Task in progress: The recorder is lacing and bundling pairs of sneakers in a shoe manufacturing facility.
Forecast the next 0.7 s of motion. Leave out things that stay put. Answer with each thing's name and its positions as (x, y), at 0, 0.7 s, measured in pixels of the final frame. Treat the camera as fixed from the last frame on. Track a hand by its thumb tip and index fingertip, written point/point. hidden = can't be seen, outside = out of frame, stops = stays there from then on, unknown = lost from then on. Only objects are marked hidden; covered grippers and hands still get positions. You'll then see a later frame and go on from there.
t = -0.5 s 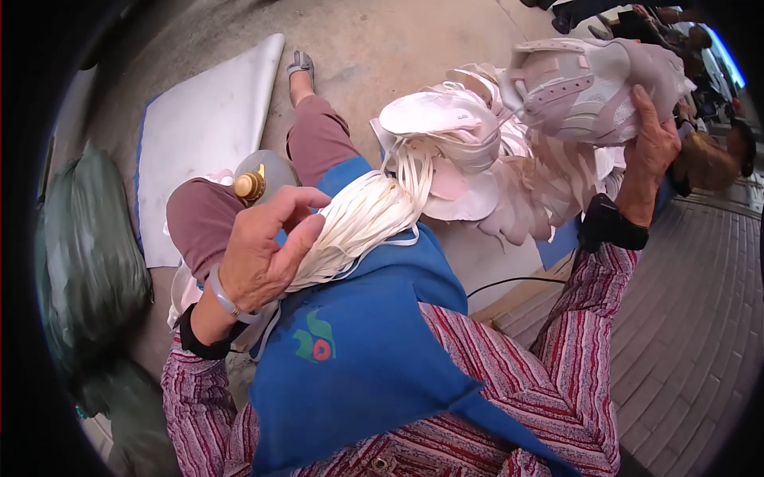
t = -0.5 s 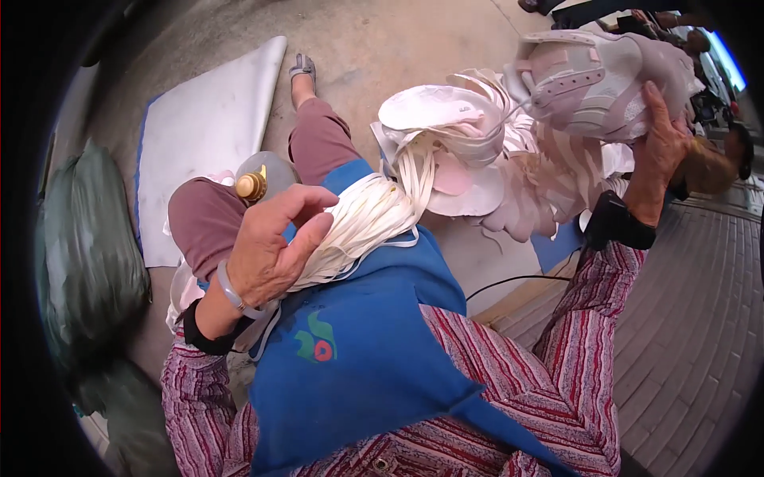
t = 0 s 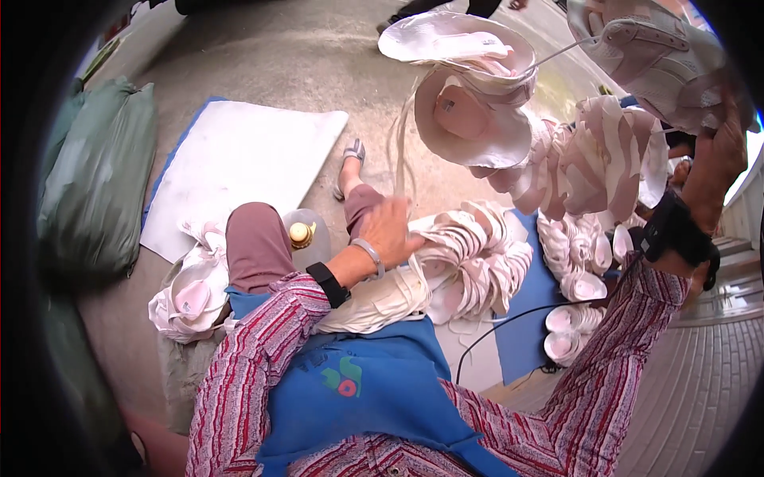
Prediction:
strung bundle of pink and white sneaker uppers: (585, 131) (510, 75)
left hand: (421, 252)/(412, 217) (281, 116)/(317, 111)
right hand: (706, 117)/(716, 87) (693, 37)/(681, 17)

